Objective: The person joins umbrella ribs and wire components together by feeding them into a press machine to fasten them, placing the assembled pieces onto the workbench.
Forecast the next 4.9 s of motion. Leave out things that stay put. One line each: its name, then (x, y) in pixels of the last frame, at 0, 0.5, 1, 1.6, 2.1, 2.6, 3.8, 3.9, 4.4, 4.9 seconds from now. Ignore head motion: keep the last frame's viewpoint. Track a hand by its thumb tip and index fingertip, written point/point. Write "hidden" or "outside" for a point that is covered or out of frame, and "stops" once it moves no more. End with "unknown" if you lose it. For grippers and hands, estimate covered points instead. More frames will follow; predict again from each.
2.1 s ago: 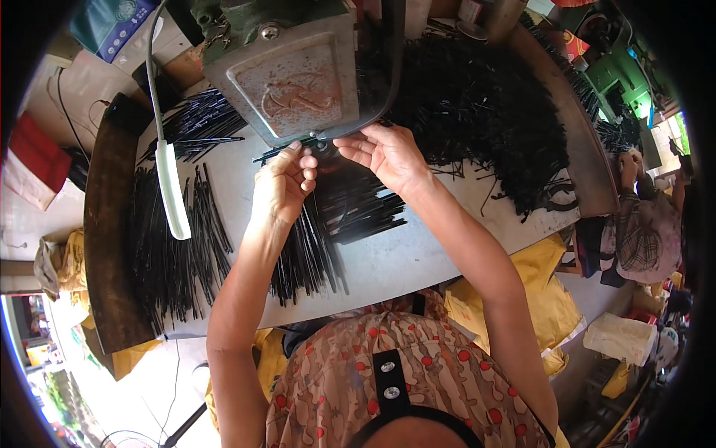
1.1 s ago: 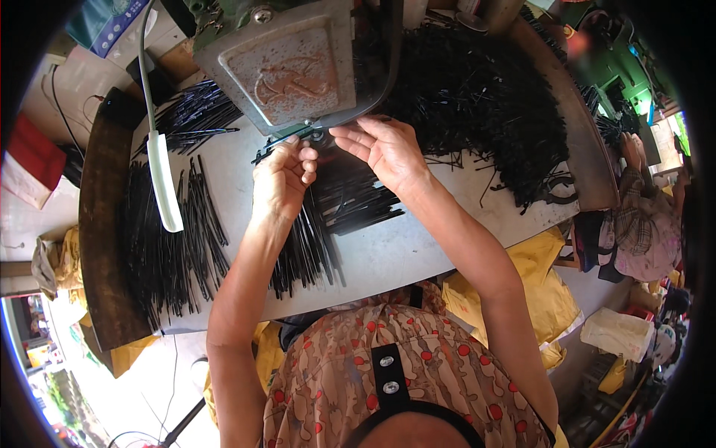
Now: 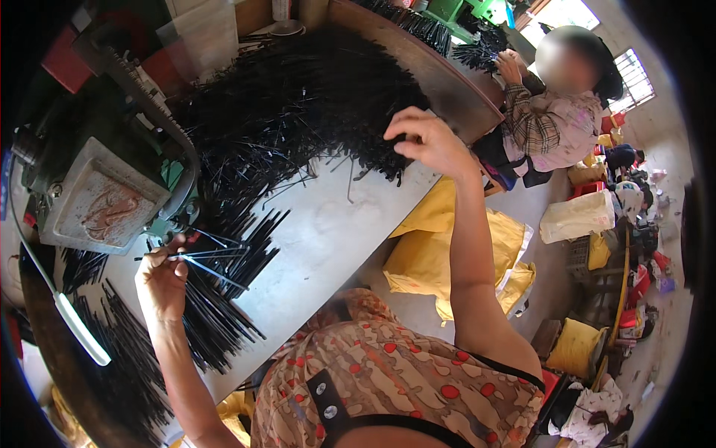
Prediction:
black umbrella rib assembly: (201, 255) (205, 306) (200, 287) (198, 285) (199, 287) (201, 286) (142, 325) (138, 329) hidden hidden
thin black wire: hidden hidden (273, 238) (269, 238) (264, 245) (240, 266) hidden hidden hidden hidden
left hand: (160, 252)/(164, 247) (177, 244)/(183, 240) (190, 251)/(186, 244) (189, 250)/(182, 238) (188, 251)/(180, 251) (187, 239)/(180, 251) (145, 298)/(135, 296) (135, 316)/(120, 305) (223, 246)/(214, 248) (192, 255)/(189, 248)
right hand: (399, 143)/(392, 135) (255, 216)/(236, 208) (194, 217)/(200, 219) (186, 218)/(190, 226) (191, 222)/(197, 227) (186, 226)/(191, 234) (280, 171)/(277, 171) (290, 173)/(288, 172) (307, 197)/(295, 196) (226, 218)/(227, 216)

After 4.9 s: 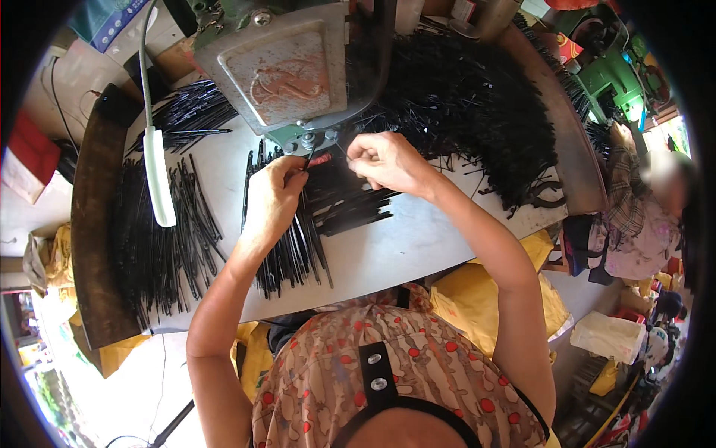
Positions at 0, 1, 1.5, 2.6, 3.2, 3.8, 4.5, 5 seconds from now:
black umbrella rib assembly: (305, 164) (299, 147) (299, 144) (357, 182) (349, 183) (340, 170) (337, 167) (297, 180)
long black umbrella rib: hidden hidden hidden hidden (263, 186) (279, 174) (276, 173) (290, 219)
left hand: (304, 175)/(302, 167) (292, 164)/(295, 151) (290, 161)/(293, 145) (291, 193)/(289, 193) (260, 185)/(255, 186) (285, 164)/(290, 152) (282, 162)/(286, 149) (295, 189)/(296, 203)
right hand: (356, 160)/(357, 159) (343, 124)/(340, 125) (340, 127)/(337, 125) (354, 165)/(352, 169) (331, 151)/(343, 168) (324, 139)/(332, 157) (319, 139)/(329, 156) (311, 144)/(316, 158)

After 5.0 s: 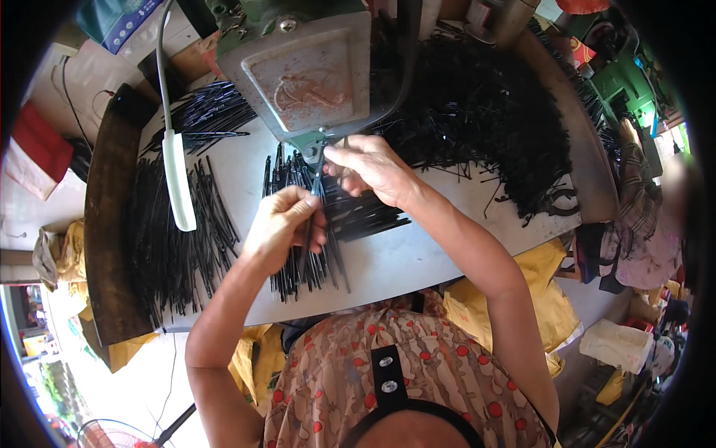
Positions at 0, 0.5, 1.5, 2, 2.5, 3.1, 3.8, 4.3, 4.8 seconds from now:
black umbrella rib assembly: (317, 185) (322, 148) (321, 138) (322, 142) (322, 146) (327, 179) (311, 220) (314, 211) (318, 210)
left hand: (314, 194)/(315, 208) (323, 179)/(331, 186) (303, 136)/(317, 146) (301, 138)/(314, 149) (295, 146)/(303, 149) (293, 161)/(297, 156) (309, 171)/(308, 171) (323, 173)/(319, 157) (327, 173)/(320, 152)
right hand: (331, 149)/(336, 163) (372, 126)/(360, 130) (375, 121)/(364, 126) (372, 122)/(361, 128) (367, 127)/(357, 133) (526, 151)/(525, 140) (354, 168)/(354, 154) (346, 149)/(345, 159) (343, 147)/(341, 156)

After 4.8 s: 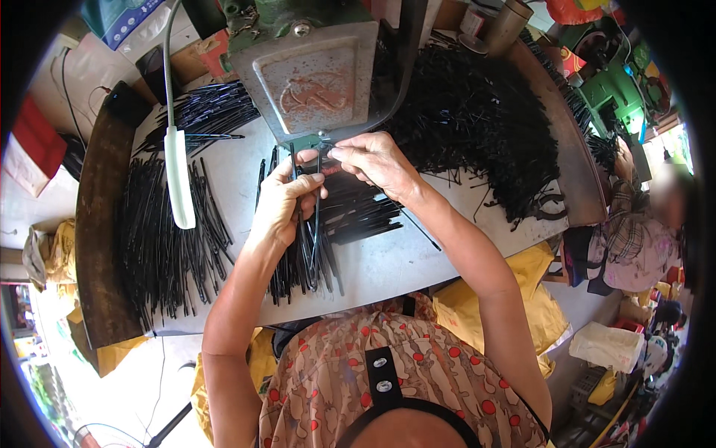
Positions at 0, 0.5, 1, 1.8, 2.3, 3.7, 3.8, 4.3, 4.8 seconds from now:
black umbrella rib assembly: (311, 213) (311, 212) (308, 213) (307, 212) (234, 222) hidden hidden hidden hidden
thin black wire: (401, 209) (398, 209) (374, 218) (346, 222) hidden hidden hidden hidden hidden
left hand: (321, 176)/(315, 156) (322, 175)/(317, 156) (319, 171)/(307, 175) (320, 162)/(305, 165) (247, 182)/(234, 178) (311, 207)/(308, 198) (307, 206)/(301, 195) (349, 199)/(342, 194) (308, 177)/(306, 178)
right hand: (337, 152)/(335, 160) (335, 152)/(333, 161) (335, 157)/(333, 168) (327, 155)/(326, 166) (354, 150)/(348, 161) (442, 173)/(441, 169) (440, 175)/(439, 171) (403, 148)/(403, 142) (384, 179)/(378, 170)

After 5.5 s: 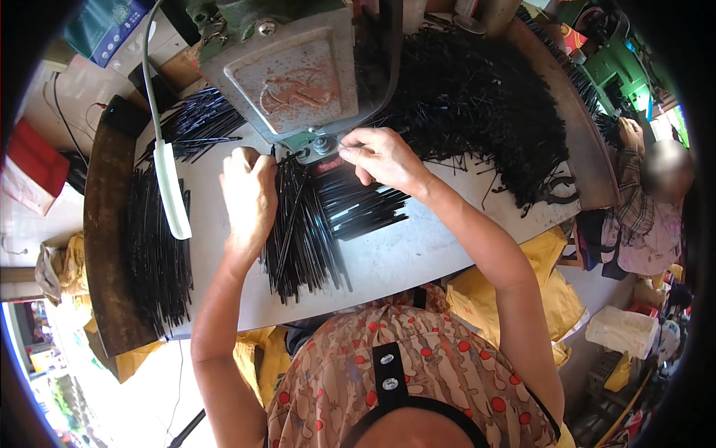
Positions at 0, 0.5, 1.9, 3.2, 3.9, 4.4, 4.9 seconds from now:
black umbrella rib assembly: (341, 149) (331, 153) (321, 155) (309, 154) stops
left hand: (272, 168)/(272, 164) (294, 183)/(296, 173) (321, 169)/(318, 158) (302, 168)/(300, 155) stops
right hand: (343, 151)/(343, 153) (338, 151)/(338, 153) (333, 148)/(333, 156) (355, 125)/(347, 126) stops

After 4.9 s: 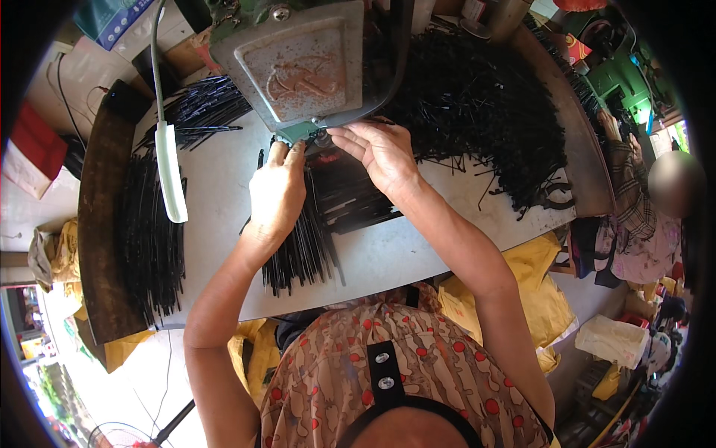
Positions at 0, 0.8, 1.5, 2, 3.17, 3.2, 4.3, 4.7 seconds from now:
black umbrella rib assembly: (308, 141) (327, 182) (313, 132) (314, 133) (329, 162) (329, 166) (303, 201) (304, 202)
left hand: (299, 161)/(301, 143) (329, 198)/(325, 198) (294, 129)/(307, 140) (299, 130)/(312, 140) (302, 144)/(309, 139) (303, 146)/(308, 141) (309, 165)/(310, 157) (312, 166)/(312, 156)
right hand: (354, 119)/(345, 118) (340, 151)/(333, 157) (365, 115)/(354, 118) (364, 116)/(354, 119) (522, 144)/(521, 136) (520, 146)/(518, 138) (335, 140)/(339, 154) (336, 137)/(339, 153)

